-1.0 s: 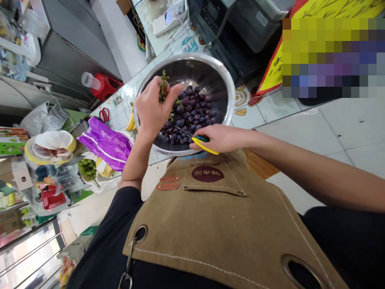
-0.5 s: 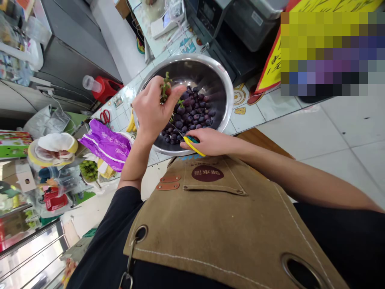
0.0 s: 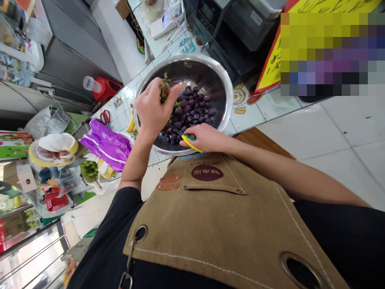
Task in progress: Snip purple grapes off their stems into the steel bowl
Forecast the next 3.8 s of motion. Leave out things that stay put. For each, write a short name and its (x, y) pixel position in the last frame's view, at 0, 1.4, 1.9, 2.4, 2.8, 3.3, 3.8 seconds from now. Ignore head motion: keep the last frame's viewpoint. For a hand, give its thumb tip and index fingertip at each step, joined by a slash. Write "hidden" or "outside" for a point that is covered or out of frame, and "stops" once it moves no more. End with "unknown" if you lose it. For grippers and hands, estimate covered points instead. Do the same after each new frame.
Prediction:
bunch of purple grapes on green stem: (169, 104) (162, 111) (157, 107) stops
yellow and teal scissors: (186, 140) (186, 136) (188, 137) (189, 129) (188, 130) (196, 122) (192, 119)
left hand: (179, 84)/(166, 95) (159, 68)/(152, 89) (137, 66)/(141, 91) (133, 79)/(143, 95) (134, 77)/(143, 91) (121, 77)/(138, 93) (124, 84)/(142, 95)
right hand: (179, 144)/(187, 145) (176, 141)/(189, 145) (179, 139)/(182, 145) (184, 119)/(185, 136) (178, 124)/(180, 138) (195, 106)/(185, 131) (188, 104)/(181, 127)

